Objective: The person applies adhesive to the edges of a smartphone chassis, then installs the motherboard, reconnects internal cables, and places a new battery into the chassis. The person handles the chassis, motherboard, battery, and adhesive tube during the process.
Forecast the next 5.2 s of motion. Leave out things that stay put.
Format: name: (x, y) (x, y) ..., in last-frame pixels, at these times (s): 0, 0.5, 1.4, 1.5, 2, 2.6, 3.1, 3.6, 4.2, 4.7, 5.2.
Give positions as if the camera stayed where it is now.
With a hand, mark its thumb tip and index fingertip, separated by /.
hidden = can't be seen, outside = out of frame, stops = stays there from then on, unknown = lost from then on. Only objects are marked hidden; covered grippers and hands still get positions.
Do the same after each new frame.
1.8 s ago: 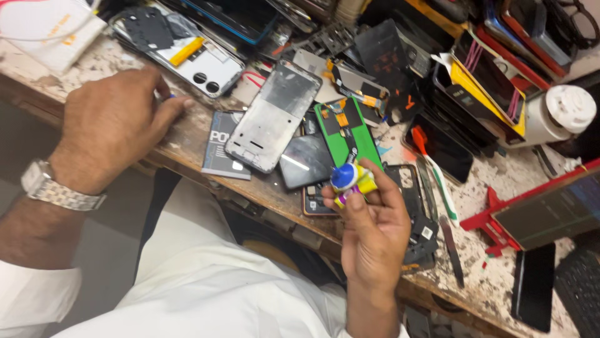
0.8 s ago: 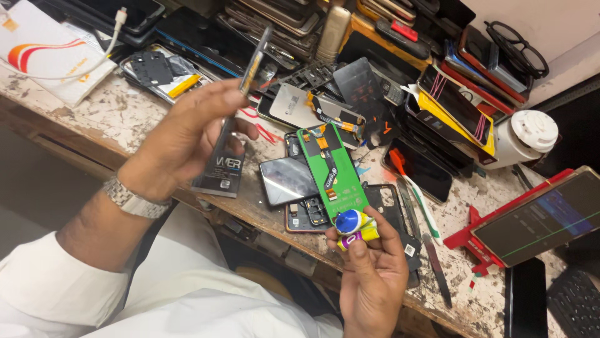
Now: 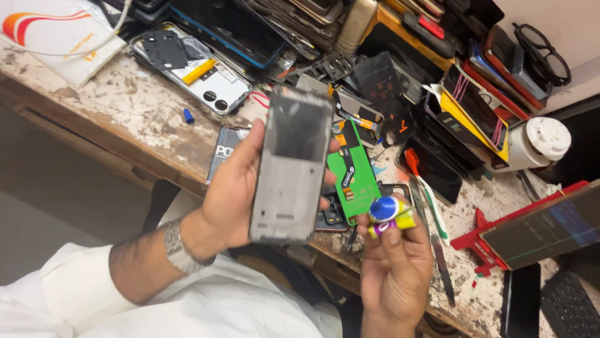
grey smartphone chassis: (292, 165) (308, 229) (309, 238) (309, 239) (305, 239) (302, 235) (303, 232) (301, 231) (295, 226) (300, 209) (303, 208)
yellow adhesive tube with blue nozzle: (389, 215) (369, 183) (359, 189) (357, 189) (348, 191) (335, 198) (333, 200) (325, 204) (313, 209) (304, 212) (305, 211)
left hand: (258, 118)/(325, 121) (291, 186)/(345, 215) (294, 198)/(343, 228) (296, 198)/(345, 233) (291, 196)/(344, 229) (290, 192)/(339, 212) (287, 191)/(332, 210) (286, 189)/(328, 198) (280, 177)/(329, 186) (273, 160)/(322, 162) (277, 156)/(328, 158)
right hand: (393, 226)/(395, 206) (356, 195)/(387, 175) (347, 198)/(374, 182) (346, 199)/(373, 182) (338, 200)/(364, 183) (326, 208)/(350, 190) (323, 210)/(348, 192) (317, 213)/(341, 196) (305, 219)/(327, 201) (298, 222)/(317, 204) (298, 220)/(317, 202)

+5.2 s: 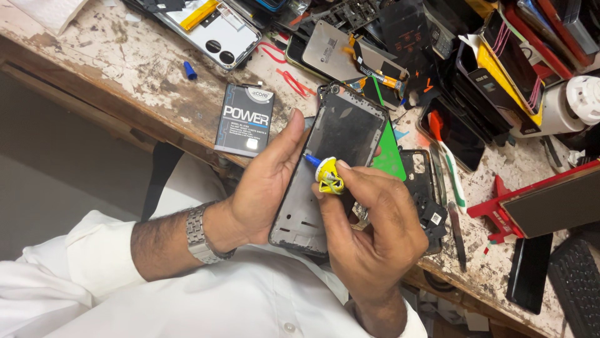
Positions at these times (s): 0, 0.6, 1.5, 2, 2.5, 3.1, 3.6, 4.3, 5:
grey smartphone chassis: (323, 171) (328, 162) (327, 144) (328, 127) (327, 107) (328, 95) (320, 100) (298, 103) (276, 97)
yellow adhesive tube with blue nozzle: (327, 175) (321, 183) (312, 191) (308, 195) (304, 199) (308, 203) (316, 210) (332, 206) (324, 205)
left hand: (295, 113)/(353, 116) (294, 108)/(356, 118) (286, 89)/(359, 107) (283, 72)/(362, 97) (280, 54)/(354, 73) (275, 47)/(356, 57) (258, 48)/(347, 61) (229, 57)/(320, 62) (195, 44)/(298, 48)
right hand: (319, 184)/(342, 164) (318, 194)/(336, 176) (312, 203)/(326, 182) (309, 209)/(323, 186) (309, 211)/(319, 188) (308, 214)/(321, 192) (312, 218)/(328, 200) (326, 215)/(345, 197) (317, 213)/(337, 199)

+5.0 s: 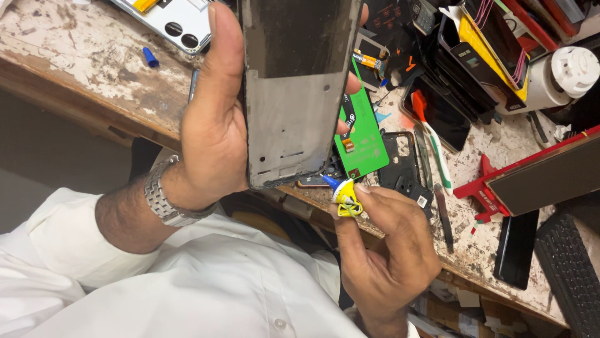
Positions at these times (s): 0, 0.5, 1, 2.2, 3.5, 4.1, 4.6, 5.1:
grey smartphone chassis: (297, 79) (321, 168) (325, 179) (329, 180) (353, 195) (353, 185) (354, 181) (353, 176)
yellow adhesive tube with blue nozzle: (345, 197) (428, 141) (411, 134) (424, 142) (401, 147) (396, 151) stops
left hand: (205, 17)/(320, 22) (285, 116)/(355, 136) (294, 128)/(362, 154) (297, 132)/(361, 146) (333, 182)/(357, 138) (331, 168)/(357, 128) (332, 169)/(359, 125) (333, 166)/(357, 120)
right hand: (336, 206)/(360, 191) (409, 153)/(448, 138) (399, 143)/(430, 129) (407, 149)/(444, 135) (389, 156)/(420, 143) (384, 161)/(414, 149) stops

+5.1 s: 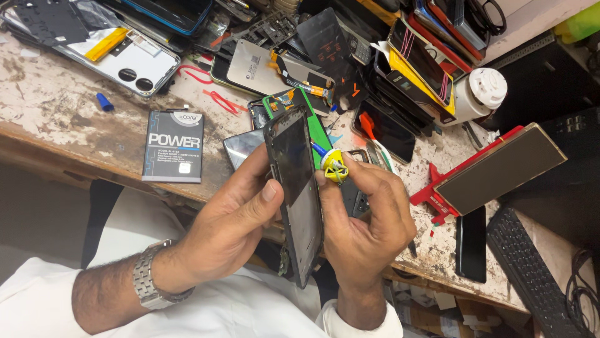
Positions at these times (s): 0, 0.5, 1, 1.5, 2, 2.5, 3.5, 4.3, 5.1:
grey smartphone chassis: (296, 192) (294, 186) (289, 180) (286, 172) (273, 154) (262, 140) (247, 129) (241, 130) (56, 257)
yellow adhesive tube with blue nozzle: (333, 164) (329, 170) (328, 177) (328, 183) (327, 187) (326, 193) (325, 199) (329, 204) (136, 148)
left hand: (273, 184)/(297, 139) (269, 177)/(293, 134) (266, 171)/(289, 127) (261, 163)/(287, 119) (241, 150)/(270, 103) (225, 130)/(259, 97) (205, 119)/(237, 80) (192, 120)/(235, 73) outside/(102, 190)
right hand: (323, 174)/(347, 160) (321, 180)/(340, 165) (320, 187)/(341, 174) (321, 191)/(341, 179) (319, 197)/(339, 184) (319, 200)/(337, 188) (320, 209)/(336, 195) (324, 213)/(341, 201) (145, 168)/(161, 152)

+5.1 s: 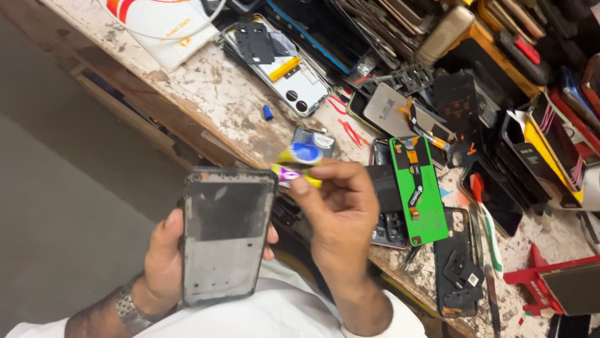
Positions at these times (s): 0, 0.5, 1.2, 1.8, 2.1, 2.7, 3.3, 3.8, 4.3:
grey smartphone chassis: (226, 237) (183, 203) (166, 201) (215, 202) (227, 208) (231, 207) (231, 205) (232, 210) (226, 206)
yellow adhesive tube with blue nozzle: (299, 164) (248, 142) (241, 145) (287, 148) (295, 152) (297, 155) (295, 151) (295, 151) (287, 152)
small blue tube cap: (267, 113) (267, 113) (295, 126) (330, 143) (340, 145) (334, 144) (333, 140) (331, 138) (289, 149)
left hand: (169, 205)/(258, 190) (119, 171)/(220, 164) (92, 174)/(202, 162) (161, 162)/(248, 162) (173, 170)/(258, 166) (179, 170)/(261, 168) (178, 167)/(260, 165) (180, 179)/(260, 173) (174, 176)/(255, 171)
right hand: (300, 182)/(317, 173) (247, 174)/(242, 164) (245, 133)/(251, 110) (324, 157)/(341, 129) (335, 159)/(353, 132) (329, 157)/(348, 133) (330, 155)/(349, 132) (331, 153)/(346, 126) (293, 161)/(300, 136)

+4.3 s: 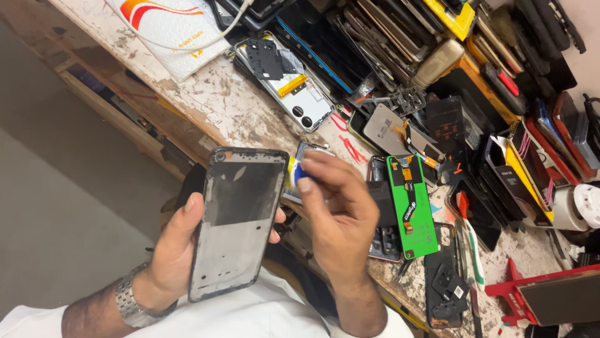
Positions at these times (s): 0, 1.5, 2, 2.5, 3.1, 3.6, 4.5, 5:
grey smartphone chassis: (238, 223) (250, 189) (246, 204) (252, 216) (283, 225) (424, 277) (417, 287) (381, 209)
yellow adhesive tube with blue nozzle: (293, 171) (261, 121) stops
small blue tube cap: (304, 173) hidden hidden hidden hidden (289, 164) stops
green-backed display panel with flex cable: (412, 207) (400, 206) (476, 210) (463, 162) (481, 154) (493, 219) (465, 213) (497, 237)
left hand: (191, 193)/(264, 189) (236, 156)/(272, 136) (227, 170)/(270, 151) (223, 174)/(279, 159) (259, 181)/(318, 171) (434, 273)/(465, 240) (439, 276)/(451, 270) (372, 153)/(432, 168)
right hand: (303, 182)/(311, 159) (389, 262)/(429, 231) (472, 249)/(552, 232) (503, 156)/(522, 134) (483, 167)/(540, 135) (582, 241)/(514, 186) (539, 232)/(481, 188) (567, 268)/(521, 220)

